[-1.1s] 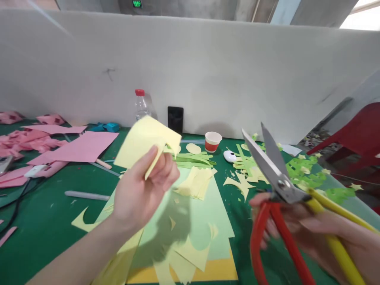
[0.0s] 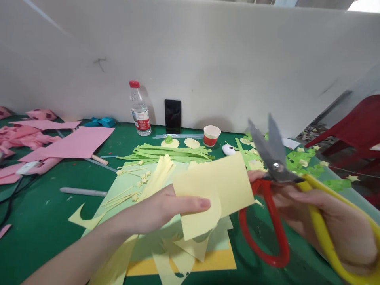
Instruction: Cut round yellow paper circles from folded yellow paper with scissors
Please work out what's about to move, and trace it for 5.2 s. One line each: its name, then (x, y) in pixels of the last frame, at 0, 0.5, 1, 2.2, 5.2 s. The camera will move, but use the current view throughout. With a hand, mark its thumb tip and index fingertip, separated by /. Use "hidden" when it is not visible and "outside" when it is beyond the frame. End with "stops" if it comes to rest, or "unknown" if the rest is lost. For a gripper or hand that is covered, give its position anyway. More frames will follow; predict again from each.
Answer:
scissors with red and yellow handles: (279, 173) (239, 229) (249, 200) (261, 195) (244, 231)
folded yellow paper: (213, 192) (212, 246) (227, 220) (226, 216) hidden
left hand: (214, 205)/(218, 219) (218, 263)/(219, 252) (218, 217)/(190, 224) (226, 209)/(228, 223) unknown
right hand: (281, 188)/(272, 183) (257, 254)/(236, 270) (258, 225)/(228, 214) (271, 223)/(251, 206) (235, 246)/(240, 272)

